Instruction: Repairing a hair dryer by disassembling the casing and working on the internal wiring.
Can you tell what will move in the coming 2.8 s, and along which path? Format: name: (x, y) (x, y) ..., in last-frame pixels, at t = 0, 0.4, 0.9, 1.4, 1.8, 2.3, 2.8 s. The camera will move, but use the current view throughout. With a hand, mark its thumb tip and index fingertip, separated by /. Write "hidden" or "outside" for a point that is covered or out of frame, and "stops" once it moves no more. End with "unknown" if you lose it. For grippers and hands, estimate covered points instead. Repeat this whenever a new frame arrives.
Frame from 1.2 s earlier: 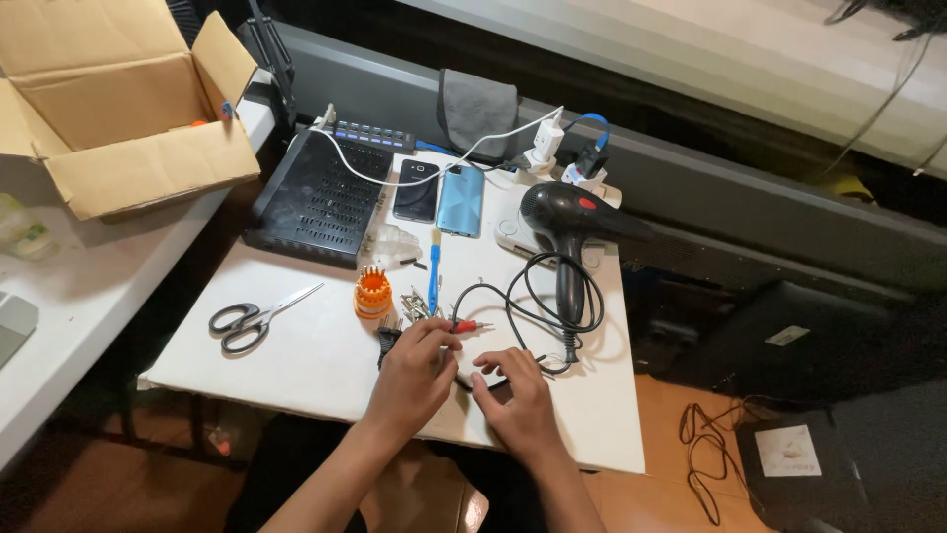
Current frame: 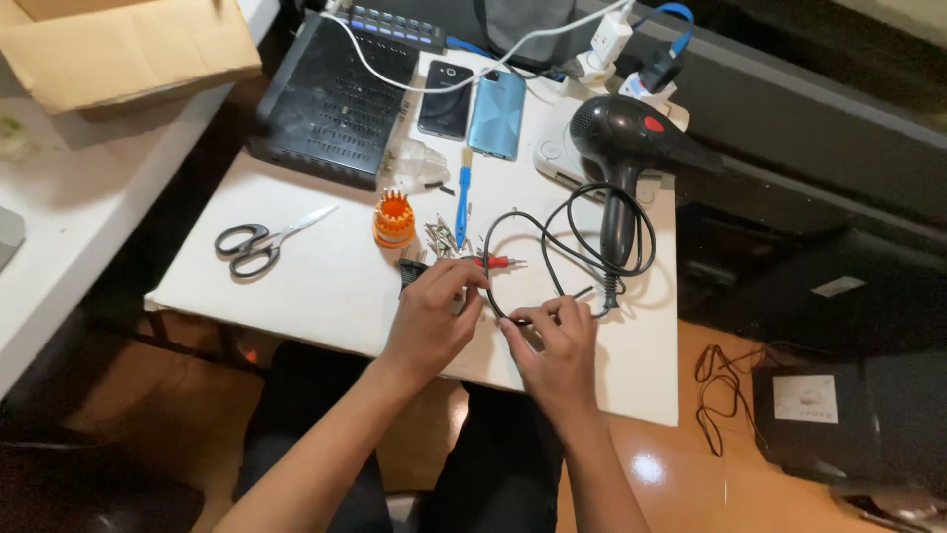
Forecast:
black hair dryer power cord: (546, 252) (589, 276) (554, 277) (560, 240) stops
left hand: (472, 287)/(485, 289) (490, 301)/(504, 296) (474, 301)/(493, 276) (481, 291)/(493, 285) (439, 270)/(442, 259) (419, 274)/(419, 252) (407, 255)/(402, 242)
right hand: (499, 322)/(514, 322) (681, 314)/(672, 310) (620, 336)/(602, 330) (516, 253)/(508, 242) (498, 248)/(501, 249) (446, 243)/(444, 227) (472, 229)/(472, 220)

